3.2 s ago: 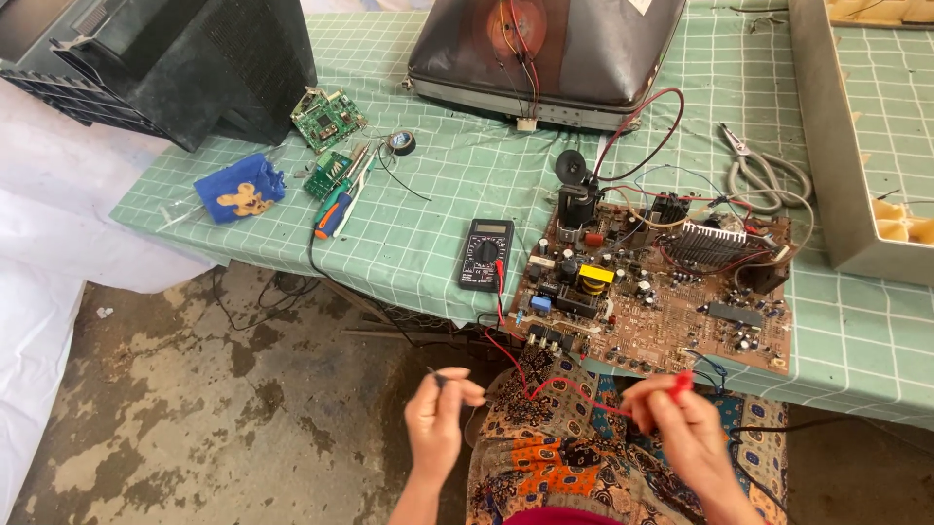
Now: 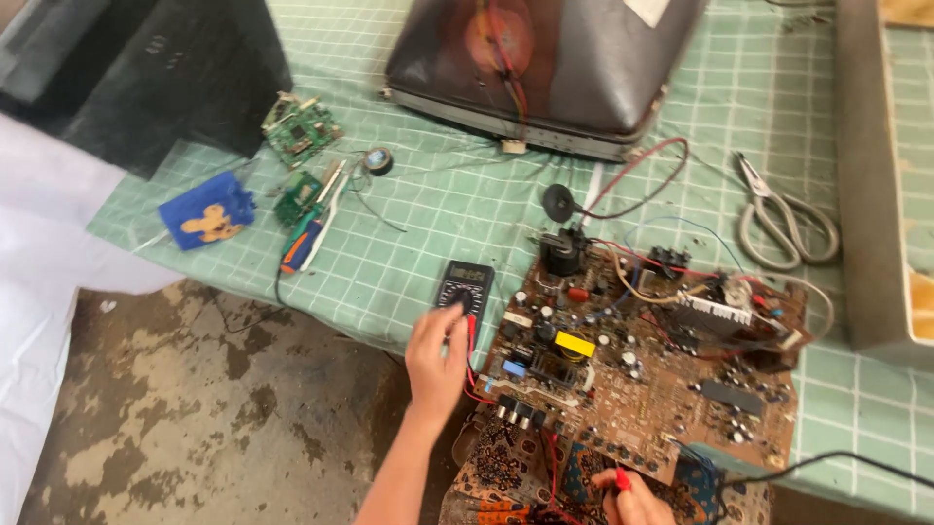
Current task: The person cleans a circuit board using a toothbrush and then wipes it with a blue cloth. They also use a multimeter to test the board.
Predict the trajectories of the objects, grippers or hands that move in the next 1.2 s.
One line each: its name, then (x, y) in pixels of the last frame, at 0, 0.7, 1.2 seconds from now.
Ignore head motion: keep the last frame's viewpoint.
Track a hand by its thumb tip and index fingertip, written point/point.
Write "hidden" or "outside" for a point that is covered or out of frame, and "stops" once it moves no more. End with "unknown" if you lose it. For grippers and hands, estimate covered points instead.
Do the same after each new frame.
left hand: (464, 325)/(466, 315) (647, 507)/(658, 476) (652, 470)/(663, 463)

